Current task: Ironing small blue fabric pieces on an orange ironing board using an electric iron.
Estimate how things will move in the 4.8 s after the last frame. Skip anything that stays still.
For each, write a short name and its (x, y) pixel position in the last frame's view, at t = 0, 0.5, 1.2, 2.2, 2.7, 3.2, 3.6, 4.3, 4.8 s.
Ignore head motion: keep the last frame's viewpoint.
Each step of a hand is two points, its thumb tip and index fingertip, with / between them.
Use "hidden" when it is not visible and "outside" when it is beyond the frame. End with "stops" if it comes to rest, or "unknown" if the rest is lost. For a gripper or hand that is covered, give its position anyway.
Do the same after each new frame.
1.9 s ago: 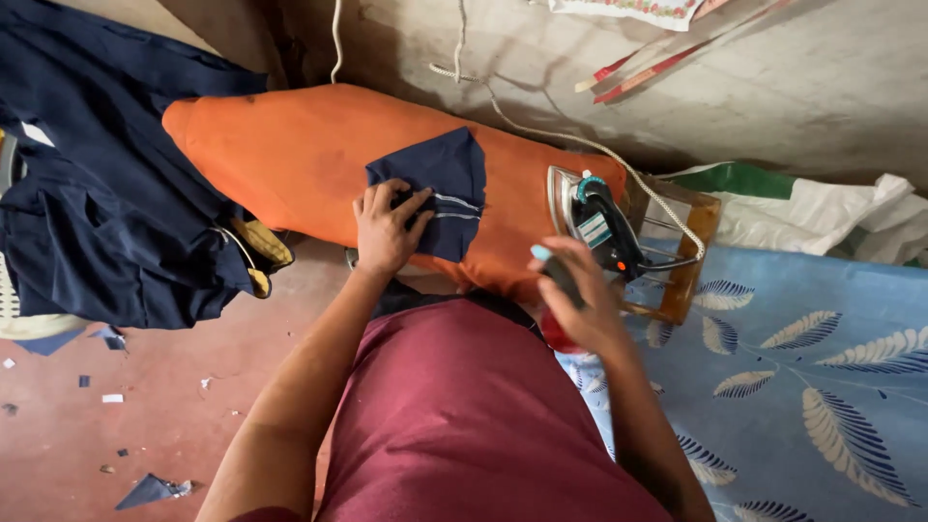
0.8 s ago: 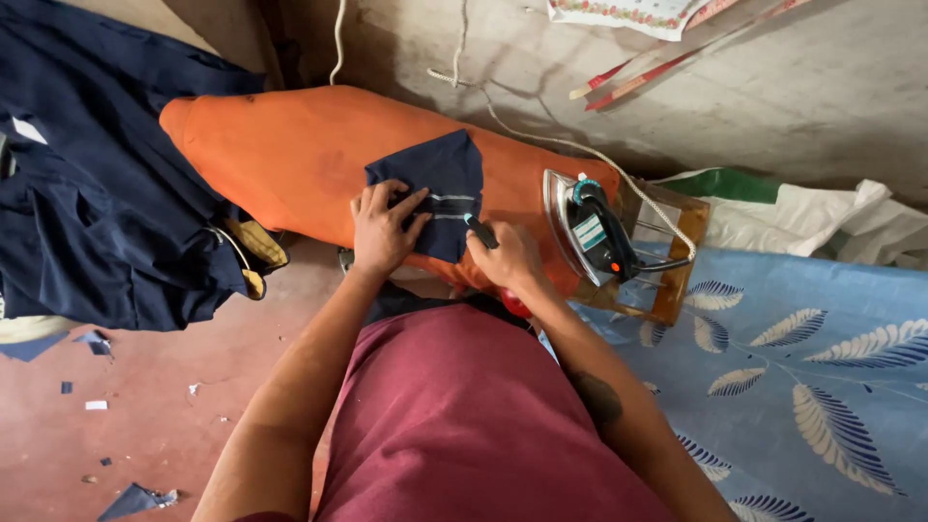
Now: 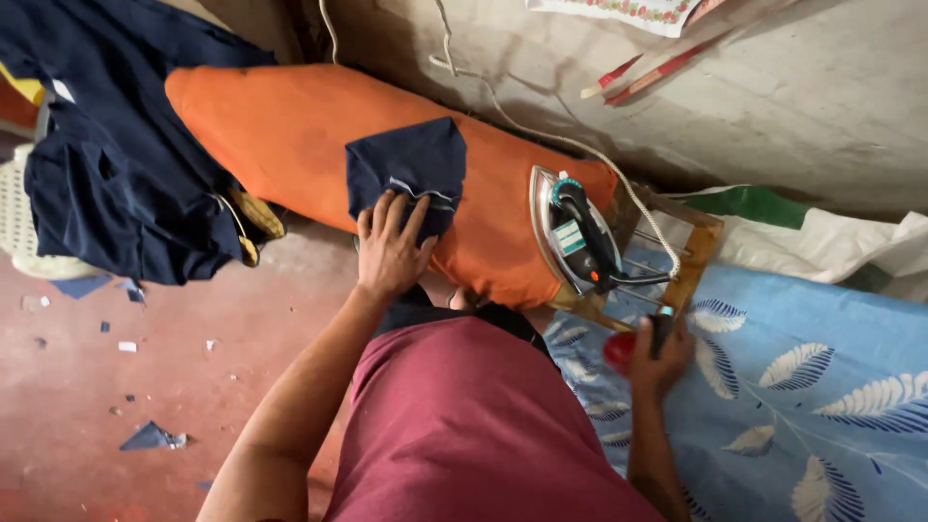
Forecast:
black and teal electric iron: (576, 232) (576, 232) (572, 225) (457, 200) (414, 187) (440, 194) (429, 193) (402, 187) (407, 184)
red spray bottle with black trigger: (638, 344) (614, 333) (588, 326) stops
small navy fabric piece with white seam: (409, 174) (409, 173) (409, 174) (390, 170) (379, 154) (370, 162) (360, 151) (323, 134) (323, 134)
left hand: (434, 236)/(426, 197) (447, 236)/(439, 197) (442, 243)/(426, 195) (412, 243)/(394, 200) (382, 238)/(368, 209) (355, 219)/(345, 215) (358, 189)/(344, 185) (347, 205)/(331, 205) (351, 216)/(337, 216)
right hand: (640, 320)/(664, 321) (600, 339)/(645, 320) (561, 222)/(585, 221) (444, 220)/(473, 205) (391, 212)/(419, 189) (418, 218)/(447, 197) (407, 218)/(436, 196) (372, 206)/(400, 187) (372, 201)/(403, 183)

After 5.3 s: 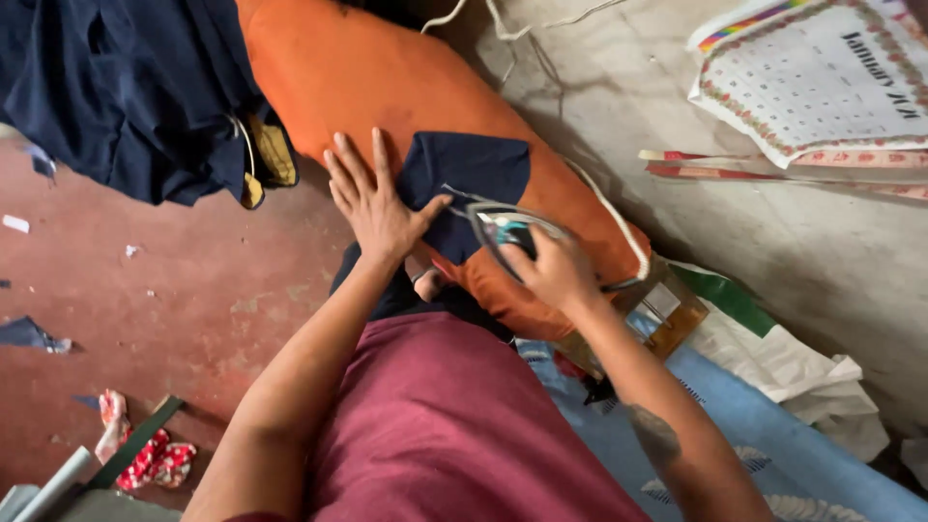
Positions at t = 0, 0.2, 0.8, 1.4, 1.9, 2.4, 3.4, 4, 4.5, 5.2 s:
black and teal electric iron: (519, 236) (528, 242) (485, 216) (470, 204) (392, 158) (501, 212) (476, 204) (535, 255) (517, 246) (513, 242)
small navy fabric piece with white seam: (463, 183) (463, 183) (463, 183) (463, 183) (463, 183) (441, 170) (470, 171) (469, 204) (468, 166) (459, 175)
left hand: (449, 200)/(372, 130) (443, 200)/(372, 130) (421, 195)/(356, 132) (348, 188)/(304, 146) (344, 208)/(346, 201) (386, 209)/(376, 208) (396, 176)/(376, 167) (430, 199)/(390, 165) (456, 198)/(463, 188) (440, 200)/(443, 177)
right hand: (500, 246)/(522, 239) (519, 256)/(537, 244) (467, 232)/(491, 214) (440, 217)/(469, 204) (349, 170)/(387, 163) (475, 222)/(498, 211) (448, 205)/(471, 208) (524, 249)/(540, 253) (500, 251)/(524, 259) (499, 249)/(523, 253)

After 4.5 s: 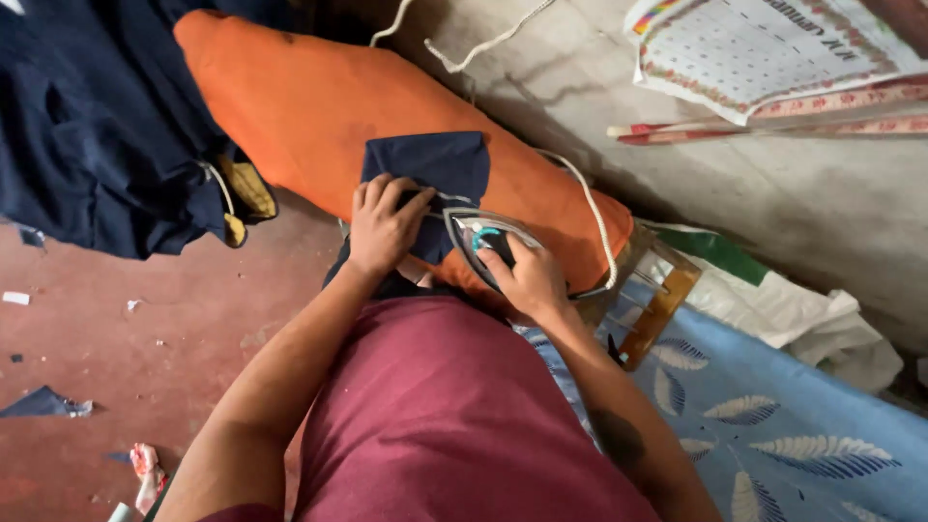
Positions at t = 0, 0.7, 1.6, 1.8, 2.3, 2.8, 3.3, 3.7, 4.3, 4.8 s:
black and teal electric iron: (494, 244) (490, 241) (398, 203) (448, 225) (529, 261) stops
small navy fabric piece with white seam: (429, 177) (423, 186) (421, 177) (418, 183) (412, 193) (97, 36) (115, 12) (142, 22) hidden hidden
large navy garment: (102, 142) (102, 142) (102, 142) (102, 142) (102, 142) (102, 142) (102, 142) (102, 142) (82, 134) outside
left hand: (427, 208)/(432, 196) (413, 212)/(411, 190) (344, 189)/(328, 169) (399, 207)/(355, 186) (381, 200)/(368, 181) (124, 57)/(113, 66) (152, 62)/(137, 50) (172, 47)/(159, 18) (138, 47)/(137, 31) outside
right hand: (479, 252)/(504, 255) (477, 250)/(502, 250) (377, 206)/(405, 195) (435, 215)/(457, 213) (540, 234)/(546, 229) (549, 234)/(559, 228) (552, 232)/(560, 239) stops

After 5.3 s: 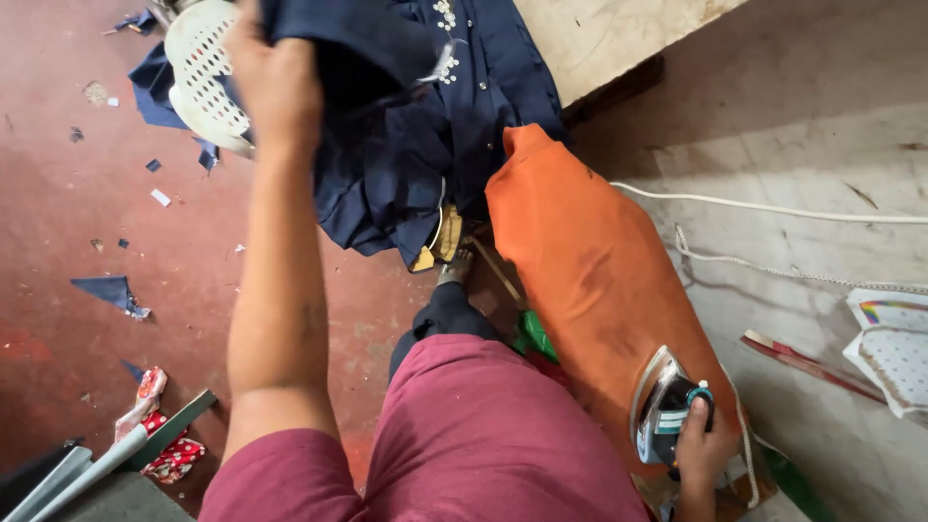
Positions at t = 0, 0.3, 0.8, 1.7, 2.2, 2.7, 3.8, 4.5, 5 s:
black and teal electric iron: (671, 412) (673, 412) (686, 425) (694, 427) stops
small navy fabric piece with white seam: hidden hidden (386, 201) (615, 331) (593, 320) (694, 291) (716, 329) (619, 305) (630, 299)
large navy garment: (362, 101) (372, 124) stops
left hand: (303, 23)/outside (405, 153)/(359, 138) (369, 193)/(371, 200) (628, 300)/(629, 298) (620, 298)/(633, 298) (713, 314)/(708, 307) (724, 371)/(724, 366) (597, 278)/(611, 280) (619, 281)/(638, 259)
right hand: (702, 402)/(692, 410) (703, 404)/(683, 423) (726, 418)/(700, 435) (667, 366)/(673, 350) (637, 374)/(636, 363) (691, 342)/(705, 319) (717, 346)/(746, 338) (627, 354)/(666, 331) (626, 358)/(645, 344)

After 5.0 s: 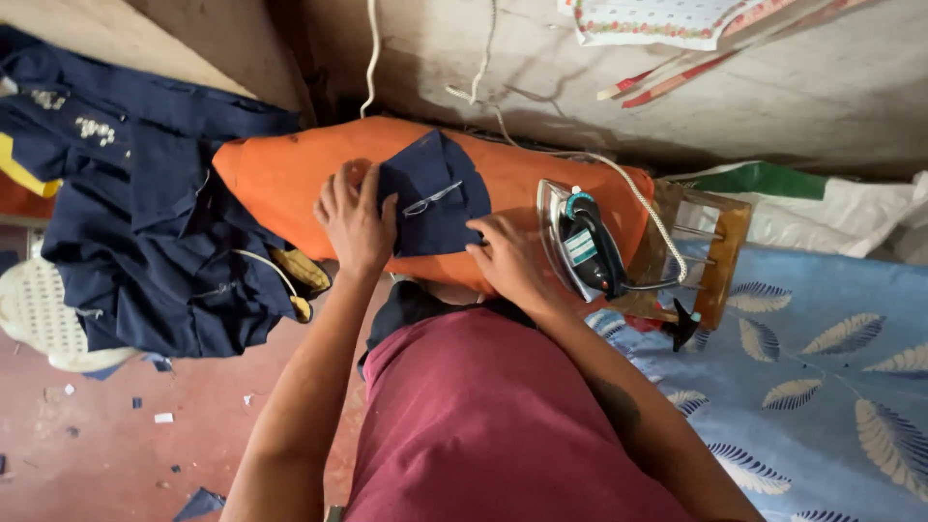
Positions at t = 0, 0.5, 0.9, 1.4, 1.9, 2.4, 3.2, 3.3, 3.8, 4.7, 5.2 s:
red spray bottle with black trigger: (666, 323) (666, 323) (674, 322) (679, 348) (580, 313) (446, 260) (468, 265) (470, 267) (460, 270) (686, 336) (652, 325)
left hand: (393, 200)/(377, 173) (422, 226)/(416, 228) (423, 228)/(420, 220) (417, 228)/(421, 216) (417, 229)/(415, 211) (416, 228)/(413, 209) (416, 228)/(418, 212) (419, 230)/(427, 221) (417, 232)/(410, 219) (452, 252)/(443, 215) (463, 262)/(451, 221)
right hand: (466, 248)/(464, 224) (616, 348)/(624, 349) (644, 323)/(652, 332) (696, 345)/(704, 346) (581, 296)/(576, 271) (435, 241)/(454, 246) (449, 230)/(465, 236) (452, 229)/(467, 236) (439, 241)/(451, 251) (695, 303)/(713, 301) (631, 334)/(674, 314)

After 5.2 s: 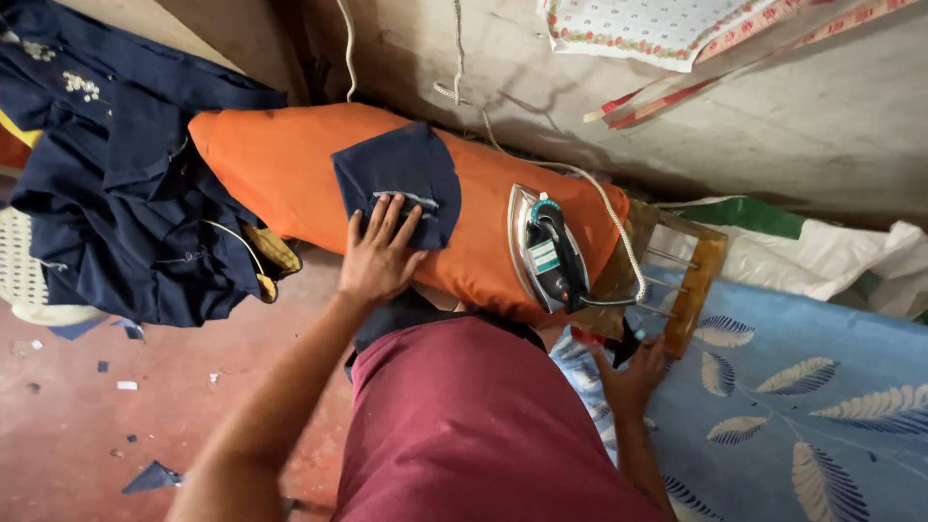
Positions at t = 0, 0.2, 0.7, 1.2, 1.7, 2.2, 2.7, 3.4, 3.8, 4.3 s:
black and teal electric iron: (550, 251) (550, 251) (548, 247) (527, 287) (453, 255) (428, 241) (378, 217) (377, 217) (375, 209) (437, 249)
red spray bottle with black trigger: (610, 342) (590, 337) (590, 337) (590, 337) (590, 337) (590, 337) hidden hidden hidden hidden
small navy fabric piece with white seam: (402, 181) (401, 207) (394, 205) (377, 204) (363, 197) (343, 174) stops
left hand: (426, 253)/(419, 210) (403, 267)/(405, 234) (402, 250)/(408, 228) (395, 259)/(411, 238) (384, 252)/(391, 226) (366, 245)/(362, 216) (338, 235)/(331, 221) (316, 222)/(308, 209) (301, 208)/(260, 185) (372, 217)/(267, 162)
right hand: (595, 351)/(640, 337) (675, 358)/(698, 352) (551, 226)/(558, 241) (517, 285)/(539, 297) (435, 264)/(467, 271) (415, 253)/(444, 254) (356, 224)/(390, 223) (353, 224)/(387, 226) (341, 210)/(378, 215) (408, 249)/(439, 252)

